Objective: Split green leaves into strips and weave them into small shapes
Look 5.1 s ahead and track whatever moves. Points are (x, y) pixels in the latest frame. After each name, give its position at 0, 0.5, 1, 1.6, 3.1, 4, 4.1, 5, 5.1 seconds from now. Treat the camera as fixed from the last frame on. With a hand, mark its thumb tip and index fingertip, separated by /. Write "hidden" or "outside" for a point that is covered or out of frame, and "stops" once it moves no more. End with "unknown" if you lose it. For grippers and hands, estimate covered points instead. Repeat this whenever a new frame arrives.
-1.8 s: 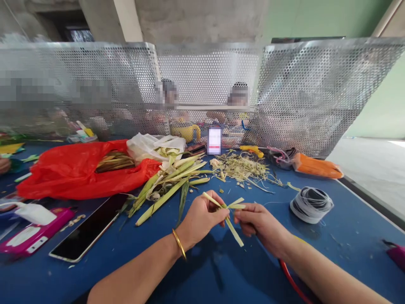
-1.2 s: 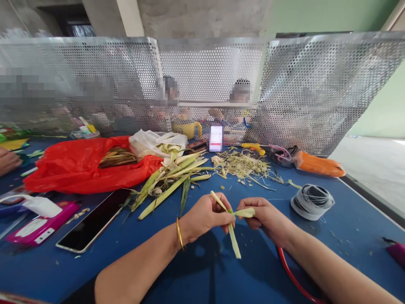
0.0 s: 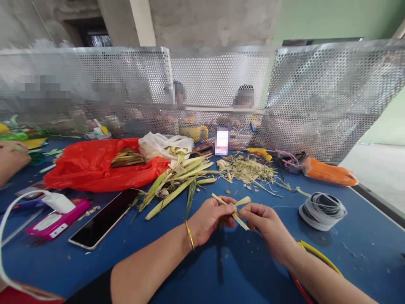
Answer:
small woven leaf-strip shape: (232, 209) (230, 208) (234, 214) (232, 217) (227, 215) (223, 209) (223, 210) (226, 208) (226, 209)
red and yellow handled scissors: (302, 260) (302, 260) (302, 260) (302, 260) (292, 247) (280, 254) (279, 257) (268, 253) (269, 254)
left hand: (239, 207)/(235, 205) (233, 204)/(238, 203) (237, 211)/(240, 212) (240, 213)/(234, 217) (233, 210)/(232, 211) (227, 206)/(228, 204) (228, 206)/(228, 204) (228, 206)/(230, 201) (229, 206)/(230, 206)
right hand: (238, 210)/(246, 223) (241, 207)/(238, 210) (236, 216)/(240, 226) (249, 204)/(246, 203) (311, 269)/(287, 232) (302, 258)/(271, 257) (298, 254)/(269, 262) (273, 256)/(256, 244) (270, 258)/(255, 251)

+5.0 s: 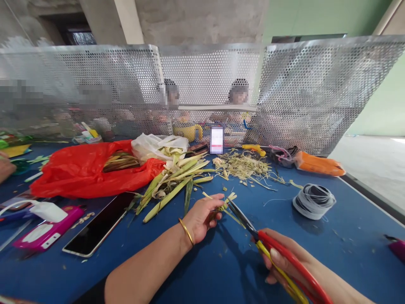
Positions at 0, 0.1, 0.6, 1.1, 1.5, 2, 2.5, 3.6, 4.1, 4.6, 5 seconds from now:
small woven leaf-strip shape: (223, 205) (224, 206) (227, 210) (226, 211) (225, 209) (216, 193) (216, 192) (224, 193) (225, 193) (210, 181) (214, 184)
red and yellow handled scissors: (265, 245) (266, 245) (263, 243) (260, 244) (264, 235) (273, 225) (268, 202) (248, 199) (262, 194) (259, 218) (260, 216)
left hand: (225, 203)/(227, 198) (227, 203)/(227, 202) (231, 206)/(229, 208) (228, 207)/(228, 209) (228, 202)/(226, 205) (216, 189)/(217, 188) (216, 189)/(217, 189) (228, 196)/(221, 190) (230, 196)/(225, 191) (214, 181)/(209, 178) (218, 185)/(213, 180)
right hand: (269, 247)/(253, 237) (266, 249)/(252, 244) (254, 247)/(252, 247) (250, 249)/(251, 249) (255, 238)/(253, 234) (267, 229)/(264, 228) (254, 203)/(252, 202) (234, 202)/(240, 192) (249, 195)/(252, 186) (251, 229)/(248, 217) (249, 224)/(248, 217)

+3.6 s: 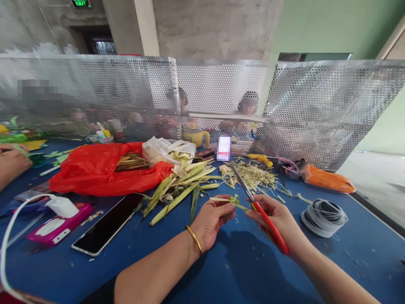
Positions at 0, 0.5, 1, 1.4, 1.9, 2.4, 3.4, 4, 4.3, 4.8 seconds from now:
small woven leaf-strip shape: (233, 202) (234, 202) (219, 189) (223, 191) (224, 191) (223, 190) (235, 213) (235, 209) (232, 205) (235, 205)
red and yellow handled scissors: (259, 209) (273, 206) (268, 230) (269, 229) (270, 230) (270, 231) (272, 234) (276, 224) (272, 226) (261, 243)
left hand: (237, 205)/(230, 198) (239, 205)/(233, 199) (224, 189)/(218, 185) (228, 193)/(221, 188) (228, 194)/(221, 189) (225, 190)/(222, 189) (239, 207)/(244, 215) (234, 200)/(238, 209) (231, 200)/(231, 204) (236, 205)/(235, 204)
right hand: (243, 212)/(249, 201) (259, 206)/(260, 196) (259, 241)/(256, 228) (257, 235)/(256, 228) (258, 235)/(255, 226) (257, 236)/(255, 231) (263, 243)/(253, 231) (264, 226)/(261, 217) (266, 227)/(266, 221) (270, 251)/(257, 240)

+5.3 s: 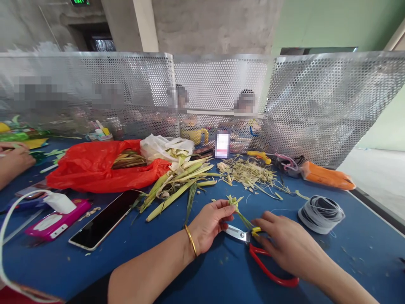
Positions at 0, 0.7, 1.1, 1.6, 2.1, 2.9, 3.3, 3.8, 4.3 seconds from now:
small woven leaf-strip shape: (235, 205) (238, 218) (237, 219) (235, 224) (235, 223) (237, 214) stops
left hand: (239, 208)/(233, 207) (251, 223)/(244, 224) (250, 222)/(243, 227) (250, 225)/(242, 232) (249, 229)/(245, 237) (246, 214)/(239, 222) (244, 214)/(238, 221) stops
right hand: (258, 234)/(251, 230) (249, 226)/(253, 239) (253, 224)/(252, 237) (255, 226)/(252, 239) (254, 227)/(251, 240) (249, 226)/(248, 231) (245, 231)/(252, 245) (246, 224)/(250, 238) (244, 236)/(249, 248)

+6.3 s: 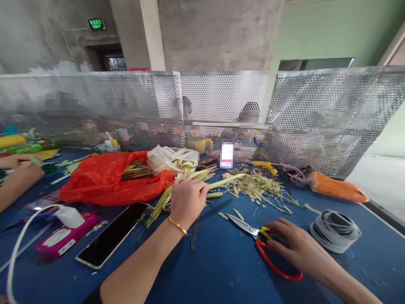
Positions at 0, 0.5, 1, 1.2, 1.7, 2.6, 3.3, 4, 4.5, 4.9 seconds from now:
red and yellow handled scissors: (262, 237) (262, 237) (262, 237) (262, 237) (262, 237) (260, 237) (262, 229) (259, 237) (260, 239) (262, 215)
long pale green leaf: (212, 186) (238, 213) (230, 240) (228, 242) (226, 236) (209, 238) (207, 234) (209, 240) (202, 230) (202, 234)
left hand: (206, 187)/(207, 193) (227, 216)/(225, 228) (243, 230)/(238, 234) (241, 230)/(235, 232) (237, 232)/(229, 229) (235, 213)/(224, 211) (230, 205)/(220, 204) (236, 213)/(228, 211) (214, 191)/(215, 194) (216, 194)/(217, 198)
right hand: (271, 239)/(263, 232) (259, 199)/(259, 202) (246, 220)/(247, 220) (247, 225)/(245, 221) (253, 212)/(252, 216) (281, 252)/(259, 230) (260, 243)/(253, 234) (249, 246)/(253, 248) (255, 250)/(255, 247) (255, 216)/(257, 218)

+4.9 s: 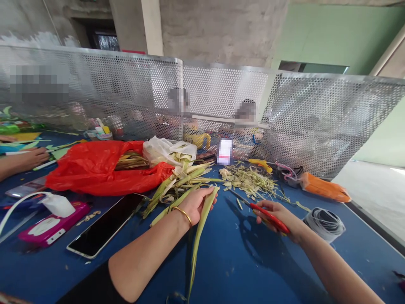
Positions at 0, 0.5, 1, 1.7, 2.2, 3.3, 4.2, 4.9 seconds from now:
red and yellow handled scissors: (258, 209) (259, 226) (261, 220) (261, 220) (261, 220) (263, 210) (259, 219) (258, 224)
long pale green leaf: (200, 226) (207, 231) (229, 242) (235, 228) (224, 191) (211, 179) (212, 182) (237, 203)
left hand: (215, 188)/(216, 192) (222, 199)/(223, 196) (236, 206)/(229, 206) (225, 200)/(222, 201) (210, 187)/(210, 185) (200, 181)/(198, 179) (206, 185)/(205, 184) (238, 207)/(229, 208)
right hand: (251, 210)/(253, 213) (260, 224)/(257, 218) (232, 224)/(235, 228) (232, 234)/(234, 237) (266, 202)/(264, 209) (263, 204)/(252, 208) (260, 223)/(255, 214) (259, 205)/(261, 209)

